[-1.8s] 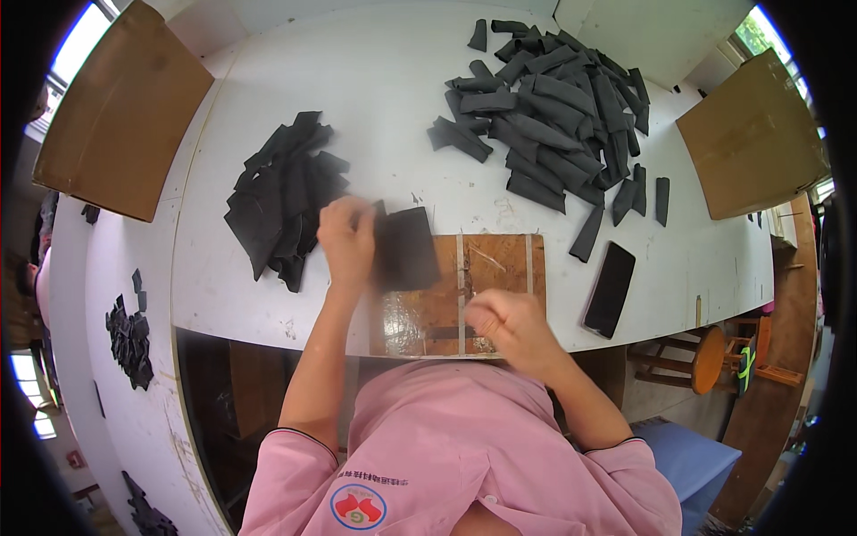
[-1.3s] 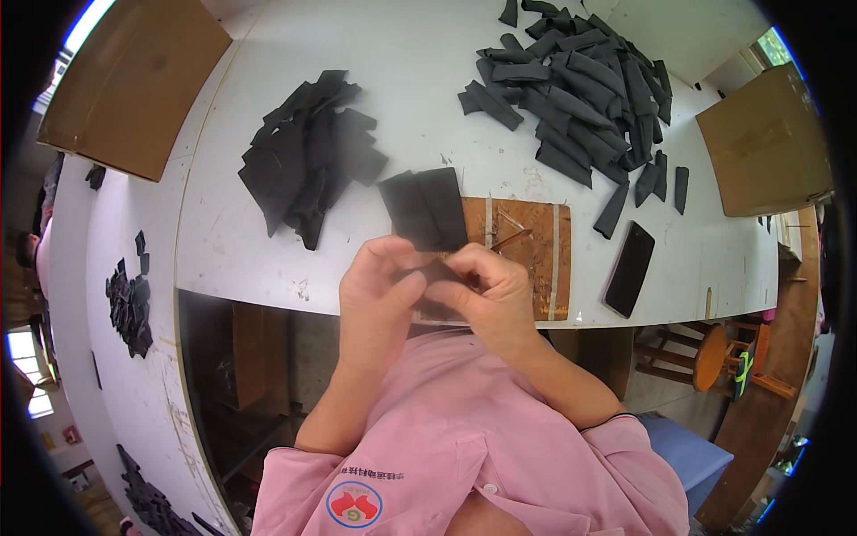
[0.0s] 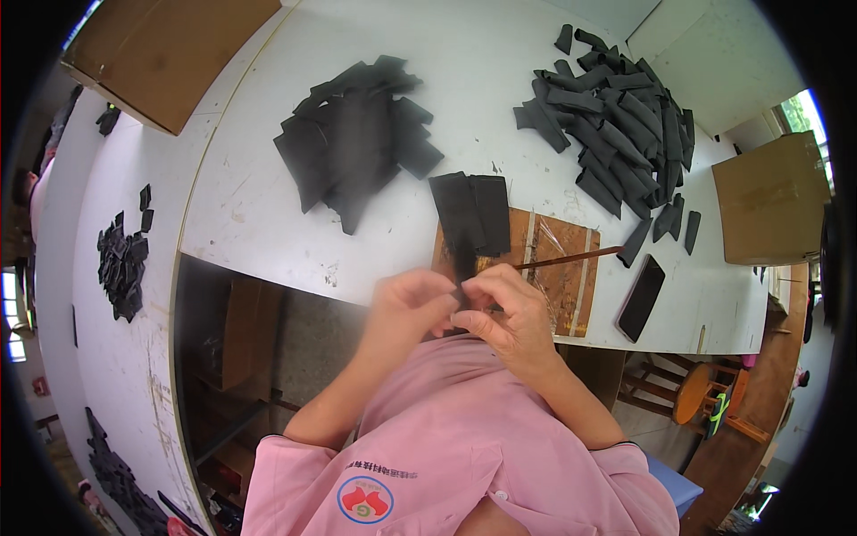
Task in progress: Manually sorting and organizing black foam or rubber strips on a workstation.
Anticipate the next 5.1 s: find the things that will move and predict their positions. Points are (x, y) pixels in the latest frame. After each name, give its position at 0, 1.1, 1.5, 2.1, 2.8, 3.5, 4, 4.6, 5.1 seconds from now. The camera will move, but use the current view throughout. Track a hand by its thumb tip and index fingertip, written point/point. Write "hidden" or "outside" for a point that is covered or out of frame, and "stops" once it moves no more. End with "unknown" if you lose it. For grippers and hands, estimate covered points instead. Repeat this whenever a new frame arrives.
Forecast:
dark gray fabric sleeve: (463, 268) (515, 277) (512, 291) (562, 342) (602, 261) (550, 242) (569, 247) (568, 246) (584, 258)
thin brown stick tool: (565, 259) (534, 232) (523, 223) (561, 246) hidden hidden hidden hidden hidden
left hand: (453, 297)/(453, 297) (490, 326)/(495, 296) (475, 292)/(484, 267) (533, 319)/(532, 308) (554, 237)/(597, 207) (514, 231)/(530, 221) (546, 248)/(555, 239) (581, 256)/(578, 252) (579, 240)/(584, 225)
right hand: (459, 319)/(469, 292) (498, 312)/(498, 304) (497, 293)/(493, 310) (549, 322)/(554, 321) (595, 216)/(586, 246) (550, 226)/(543, 249) (546, 264)/(568, 254) (533, 268)/(538, 261) (538, 262)/(551, 256)

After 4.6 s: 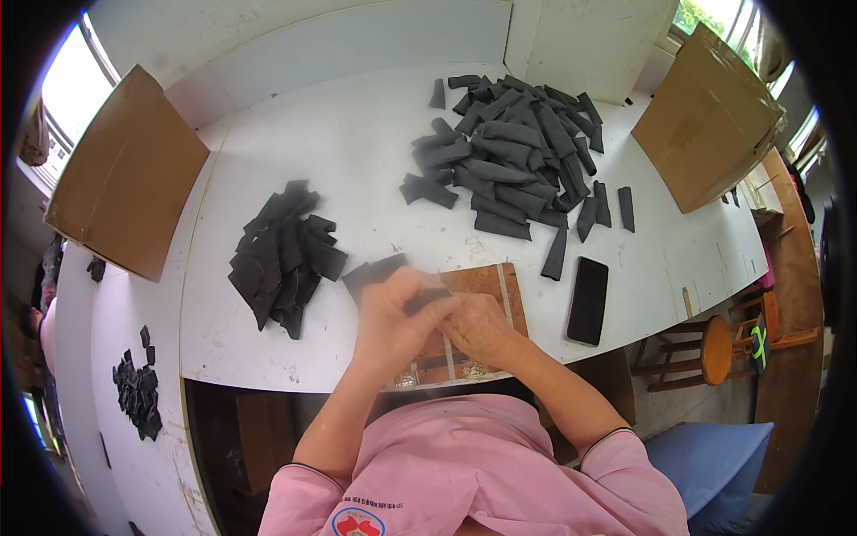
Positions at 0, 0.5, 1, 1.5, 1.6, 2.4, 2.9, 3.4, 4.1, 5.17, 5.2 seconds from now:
dark gray fabric sleeve: (428, 299) (429, 306) (411, 312) hidden hidden hidden hidden hidden hidden hidden hidden
dark gray fabric sleeve: hidden hidden hidden (380, 282) (381, 283) (370, 343) (396, 354) (394, 355) (361, 353) stops
thin brown stick tool: hidden hidden hidden hidden hidden (433, 302) (439, 296) (439, 296) (433, 302) (406, 300) (405, 300)
left hand: (449, 301)/(445, 299) (413, 295)/(419, 279) (375, 293)/(388, 293) (388, 264)/(376, 261) (388, 268)/(381, 264) (359, 349)/(365, 346) (394, 371)/(393, 370) (390, 371)/(391, 367) (391, 384)/(384, 381) (371, 368)/(363, 359) (374, 368)/(364, 359)
right hand: (432, 324)/(438, 316) (425, 319)/(442, 308) (422, 332)/(444, 325) (463, 243)/(456, 265) (466, 293)/(464, 313) (384, 343)/(391, 338) (412, 358)/(412, 351) (415, 361)/(419, 363) (386, 381)/(389, 369) (397, 366)/(397, 359) (400, 362)/(399, 355)

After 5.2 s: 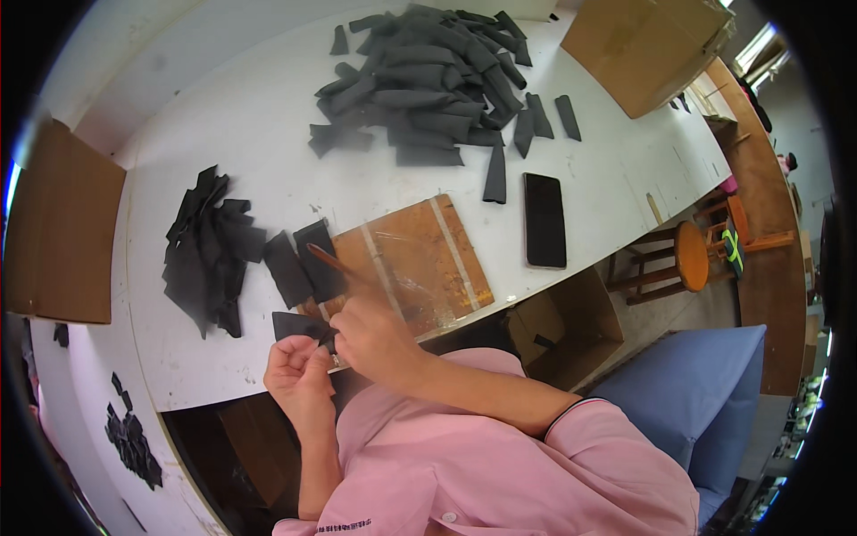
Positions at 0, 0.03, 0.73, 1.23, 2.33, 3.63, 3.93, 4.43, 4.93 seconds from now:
dark gray fabric sleeve: (300, 327) (300, 328) (342, 348) (341, 345) (350, 271) (361, 258) (325, 267) (356, 175) hidden
thin brown stick tool: (332, 263) (331, 263) (332, 267) hidden hidden hidden hidden hidden (369, 267)
left hand: (315, 349)/(303, 341) (317, 348)/(305, 340) (325, 353)/(313, 333) (336, 337)/(328, 330) (323, 274)/(332, 253) (335, 253)/(338, 237) (247, 256)/(275, 260) (264, 255)/(275, 248) (277, 268)/(272, 271)
right hand: (341, 339)/(338, 332) (343, 334)/(340, 327) (344, 327)/(348, 341) (348, 338)/(357, 324) (350, 249)/(363, 271) (357, 281)/(371, 270) (348, 290)/(377, 272) (332, 221)/(370, 236) (370, 321)/(377, 321)

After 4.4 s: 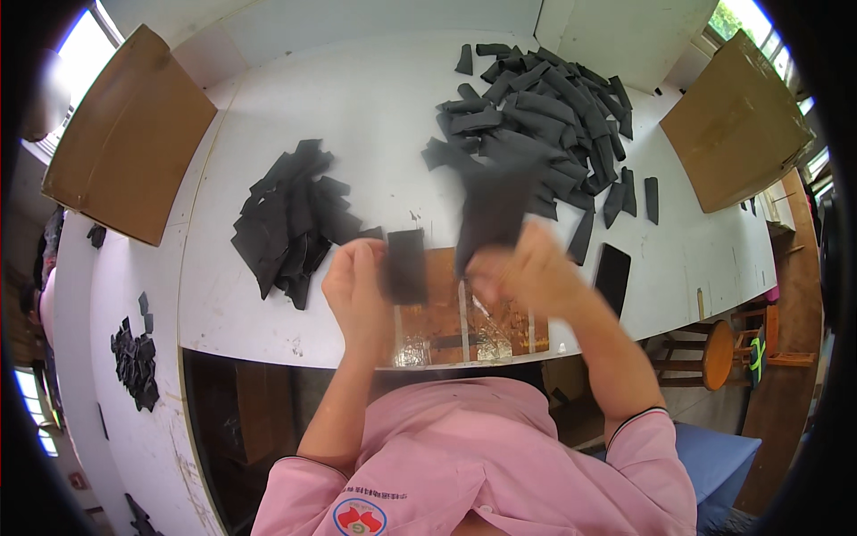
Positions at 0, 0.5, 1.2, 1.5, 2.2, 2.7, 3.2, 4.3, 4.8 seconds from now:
dark gray fabric sleeve: (371, 239) (369, 258) (369, 264) (416, 327) (417, 319) (380, 296) (426, 293) (451, 336) (446, 281)
left hand: (371, 249)/(380, 245) (358, 257)/(352, 258) (372, 294)/(373, 288) (409, 330)/(409, 326) (417, 328)/(412, 315) (402, 329)/(393, 318) (411, 332)/(406, 313) (431, 310)/(430, 284) (415, 274)/(443, 250)
right hand: (465, 249)/(484, 269) (448, 337)/(450, 339) (433, 351)/(437, 343) (425, 339)/(426, 318) (420, 333)/(432, 315) (424, 335)/(432, 334) (428, 321)/(432, 332) (478, 306)/(483, 315) (463, 265)/(464, 286)

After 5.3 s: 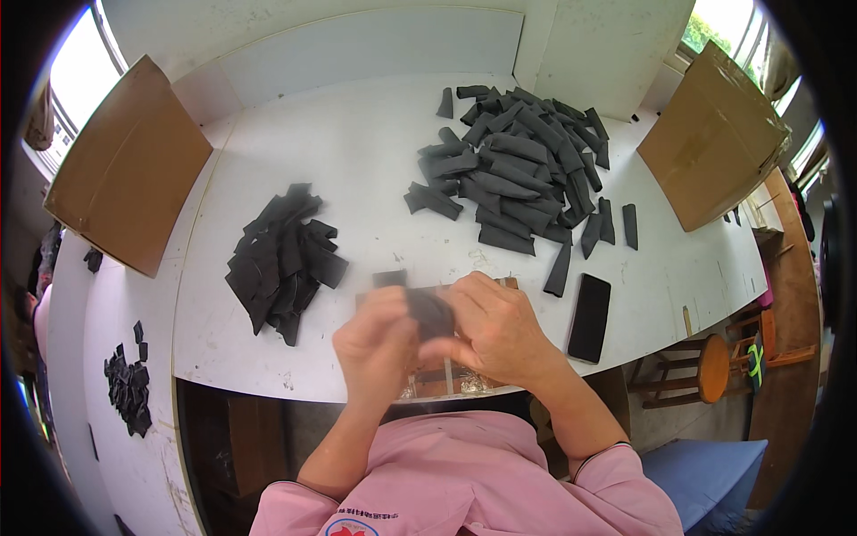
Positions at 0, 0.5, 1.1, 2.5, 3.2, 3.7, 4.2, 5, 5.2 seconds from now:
dark gray fabric sleeve: (428, 314) (447, 318) (435, 325) (517, 132) hidden hidden hidden hidden hidden
dark gray fabric sleeve: (390, 280) (390, 280) (390, 280) (390, 280) (405, 353) (432, 369) (436, 364) (408, 358) (414, 360)
left hand: (420, 326)/(425, 315) (459, 331)/(453, 326) (428, 323)/(439, 307) (374, 282)/(359, 275) (398, 370)/(400, 355) (402, 371)/(412, 357) (403, 377)/(408, 371) (419, 387)/(415, 387) (411, 381)/(406, 375)
right hand: (427, 328)/(449, 308) (440, 338)/(442, 335) (439, 338)/(447, 329) (481, 163)/(481, 189) (417, 375)/(421, 356) (434, 385)/(436, 379) (438, 371)/(449, 371) (422, 398)/(435, 384) (425, 382)/(429, 381)

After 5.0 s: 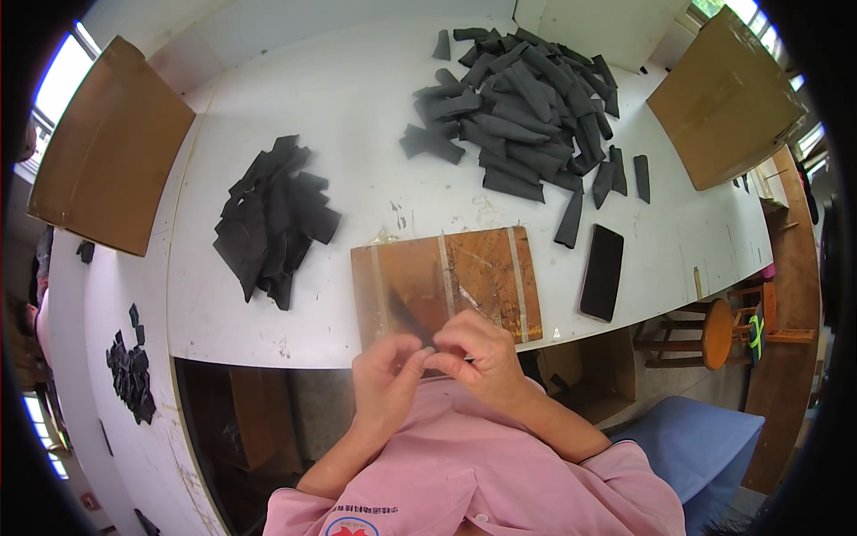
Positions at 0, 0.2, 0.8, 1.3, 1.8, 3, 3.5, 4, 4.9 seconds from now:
dark gray fabric sleeve: (410, 319) (420, 325) (419, 330) (425, 367) (397, 285) (400, 236) (444, 292) (421, 278) (439, 284)
left hand: (423, 351)/(419, 350) (414, 343)/(408, 337) (398, 325)/(399, 310) (430, 349)/(422, 339) (370, 285)/(406, 221) (382, 233)/(380, 228) (433, 288)/(431, 262) (402, 269)/(419, 253) (437, 302)/(433, 255)
right hand: (427, 364)/(440, 346) (429, 345)/(434, 344) (428, 338)/(425, 344) (457, 340)/(458, 344) (443, 244)/(448, 267) (428, 232)/(433, 253) (441, 249)/(447, 270) (428, 249)/(437, 266) (438, 291)/(459, 285)

